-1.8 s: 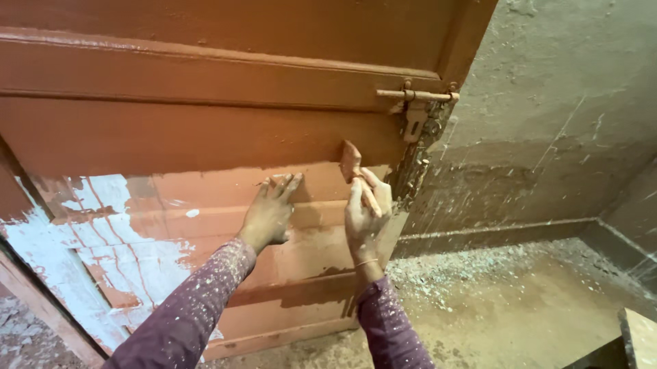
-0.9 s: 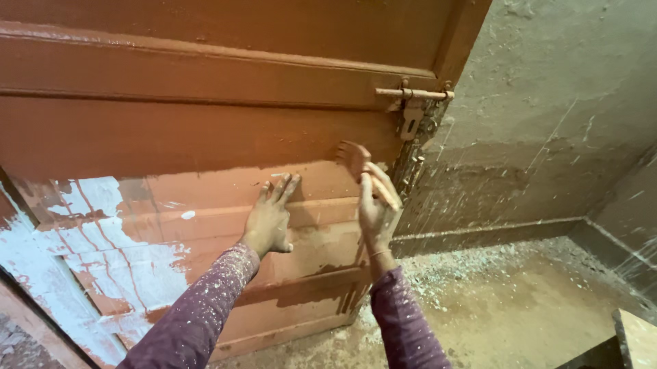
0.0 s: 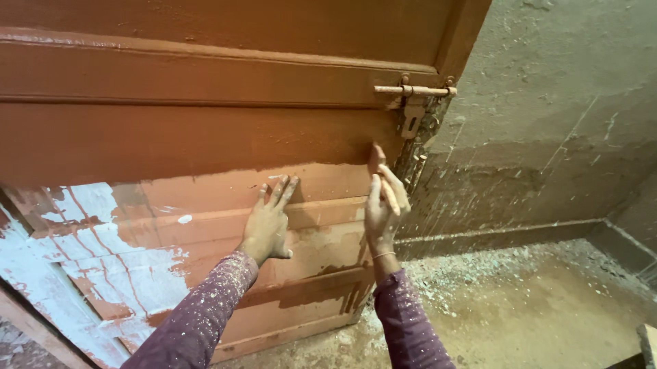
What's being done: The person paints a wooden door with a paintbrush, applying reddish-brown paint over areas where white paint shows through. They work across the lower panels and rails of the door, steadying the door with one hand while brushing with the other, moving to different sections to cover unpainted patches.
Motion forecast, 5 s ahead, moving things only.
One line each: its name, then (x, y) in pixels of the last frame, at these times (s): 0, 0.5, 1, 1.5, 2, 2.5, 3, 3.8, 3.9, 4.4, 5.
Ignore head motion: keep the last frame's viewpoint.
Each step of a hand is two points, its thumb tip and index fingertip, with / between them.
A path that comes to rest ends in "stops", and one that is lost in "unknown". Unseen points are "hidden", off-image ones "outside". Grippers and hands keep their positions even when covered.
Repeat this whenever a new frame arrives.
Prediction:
wooden-handled paintbrush: (382, 174) (383, 178) (339, 189) (337, 189) (405, 178) (339, 186) (357, 182) (305, 186) (301, 188) (281, 191) (398, 183)
left hand: (285, 255)/(268, 223) (289, 255)/(278, 226) (281, 277)/(279, 247) (277, 260)/(282, 231) (274, 279)/(275, 251) (278, 284)/(275, 248) (283, 282)/(281, 248) (286, 287)/(280, 246) (285, 288)/(285, 242) (287, 259)/(279, 205) (277, 272)/(270, 250)
right hand: (380, 176)/(383, 167) (378, 184)/(383, 174) (341, 196)/(344, 184) (338, 194)/(339, 184) (407, 184)/(408, 176) (338, 195)/(339, 186) (355, 186)/(358, 176) (307, 198)/(307, 184) (305, 199)/(302, 187) (283, 202)/(283, 190) (396, 185)/(397, 179)

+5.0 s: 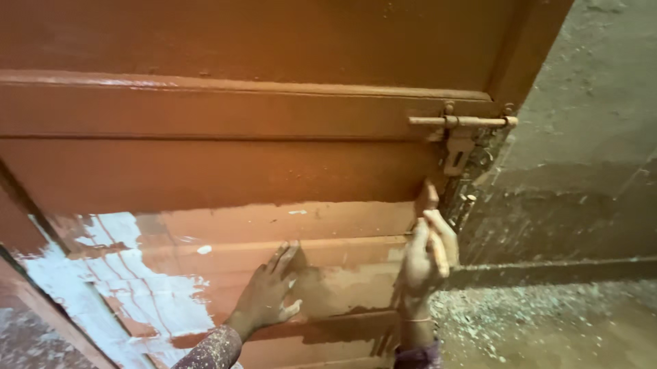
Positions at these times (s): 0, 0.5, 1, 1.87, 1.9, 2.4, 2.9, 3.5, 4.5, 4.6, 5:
wooden-handled paintbrush: (430, 217) (287, 224) (212, 229) (211, 236) (210, 236) (314, 227) (349, 225) (354, 227) (325, 227) (384, 224) (424, 229)
left hand: (298, 303)/(292, 279) (255, 292)/(268, 271) (208, 293)/(223, 260) (228, 302)/(221, 265) (227, 302)/(221, 265) (233, 305)/(225, 267) (231, 302)/(218, 273) (236, 310)/(226, 273) (233, 312)/(237, 289) (246, 301)/(249, 278) (267, 304)/(269, 279)
right hand: (427, 219)/(429, 214) (285, 241)/(283, 227) (211, 238)/(208, 225) (218, 249)/(216, 235) (216, 253)/(214, 237) (310, 234)/(312, 222) (347, 239)/(347, 225) (348, 233)/(350, 223) (327, 234)/(322, 226) (384, 227)/(382, 223) (419, 228)/(418, 224)

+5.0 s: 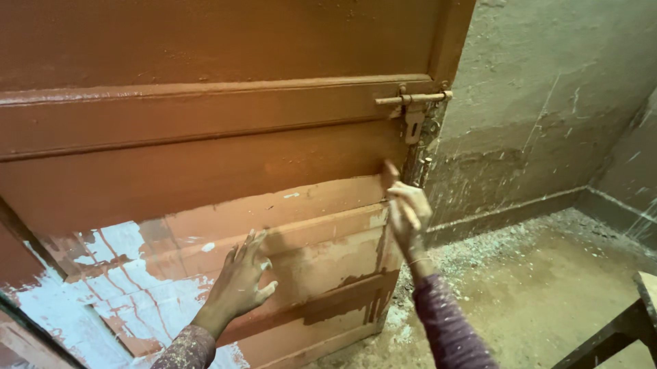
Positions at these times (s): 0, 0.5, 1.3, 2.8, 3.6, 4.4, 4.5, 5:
wooden-handled paintbrush: (396, 191) (404, 190) (351, 203) (277, 195) (216, 212) (65, 251) (111, 239) (184, 226)
left hand: (274, 286)/(269, 265) (242, 300)/(237, 279) (238, 325)/(234, 291) (182, 289)/(180, 252) (155, 247)/(116, 208) (101, 269)/(66, 206) (102, 271)/(61, 206) (106, 270)/(52, 210)
right hand: (392, 192)/(391, 188) (398, 196)/(399, 188) (352, 210)/(352, 206) (267, 202)/(263, 194) (206, 221)/(201, 214) (67, 258)/(58, 252) (103, 244)/(96, 238) (177, 233)/(173, 225)

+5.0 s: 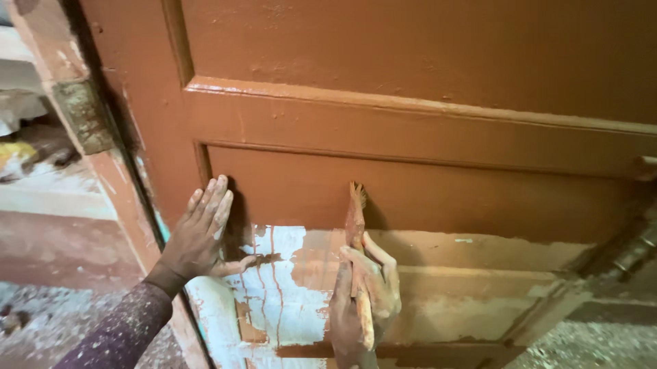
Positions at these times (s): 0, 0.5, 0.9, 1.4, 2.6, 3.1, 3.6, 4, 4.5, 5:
wooden-handled paintbrush: (357, 251) (310, 248) (257, 247) (241, 249) (270, 253) (276, 251) (294, 246) (243, 256) (236, 255) (263, 259)
left hand: (253, 260)/(229, 191) (203, 260)/(164, 201) (199, 206)/(164, 175) (186, 200)/(162, 176) (173, 169)/(121, 154) (208, 226)/(154, 184) (237, 272)/(192, 220) (226, 271)/(191, 227) (219, 285)/(186, 239) (242, 302)/(219, 247)
right hand: (347, 256)/(348, 247) (298, 251)/(301, 244) (249, 251)/(247, 244) (238, 257)/(238, 250) (270, 260)/(272, 252) (270, 257)/(273, 251) (291, 256)/(292, 247) (239, 262)/(238, 256) (226, 260)/(227, 251) (248, 259)/(248, 249)

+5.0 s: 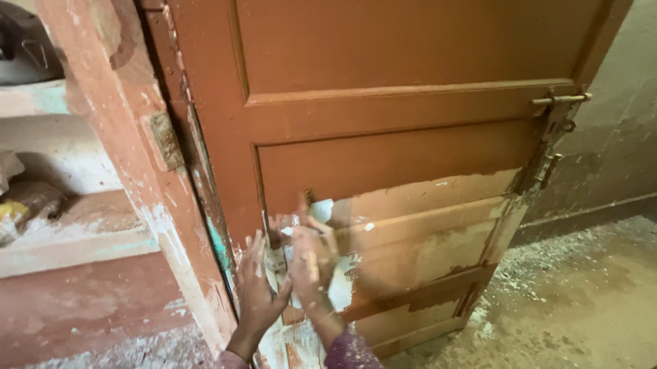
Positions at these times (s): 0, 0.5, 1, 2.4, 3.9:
wooden-handled paintbrush: (307, 232) (319, 232) (333, 235) (281, 237) (344, 231)
left hand: (292, 276)/(261, 238) (316, 291)/(301, 243) (317, 289)/(306, 248) (315, 275)/(297, 246) (320, 273)/(302, 251)
right hand: (295, 235)/(293, 227) (310, 235)/(306, 230) (326, 240)/(325, 233) (272, 242)/(270, 236) (340, 238)/(339, 234)

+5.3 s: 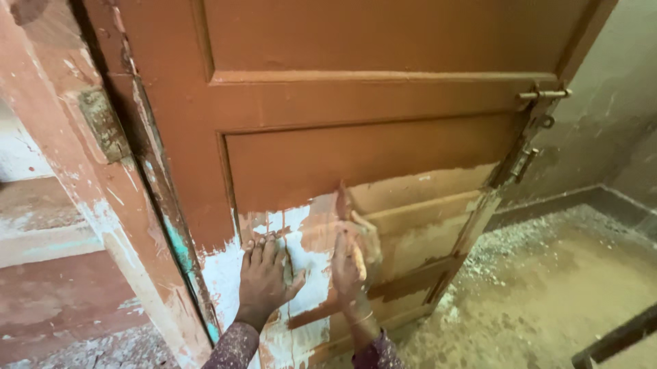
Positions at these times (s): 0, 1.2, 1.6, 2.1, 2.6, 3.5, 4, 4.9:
wooden-handled paintbrush: (347, 225) (429, 208) (435, 206) (434, 202) (434, 204) (427, 200) (424, 205) (334, 223)
left hand: (302, 270)/(283, 245) (393, 242)/(390, 227) (380, 253)/(371, 241) (384, 249)/(378, 237) (386, 250)/(378, 239) (387, 249)/(379, 240) (383, 255)/(377, 243) (319, 276)/(309, 263)
right hand: (341, 236)/(340, 229) (421, 213)/(426, 205) (425, 208)/(430, 204) (427, 204)/(431, 200) (427, 206)/(430, 200) (421, 205)/(425, 199) (419, 208)/(422, 204) (337, 233)/(335, 228)

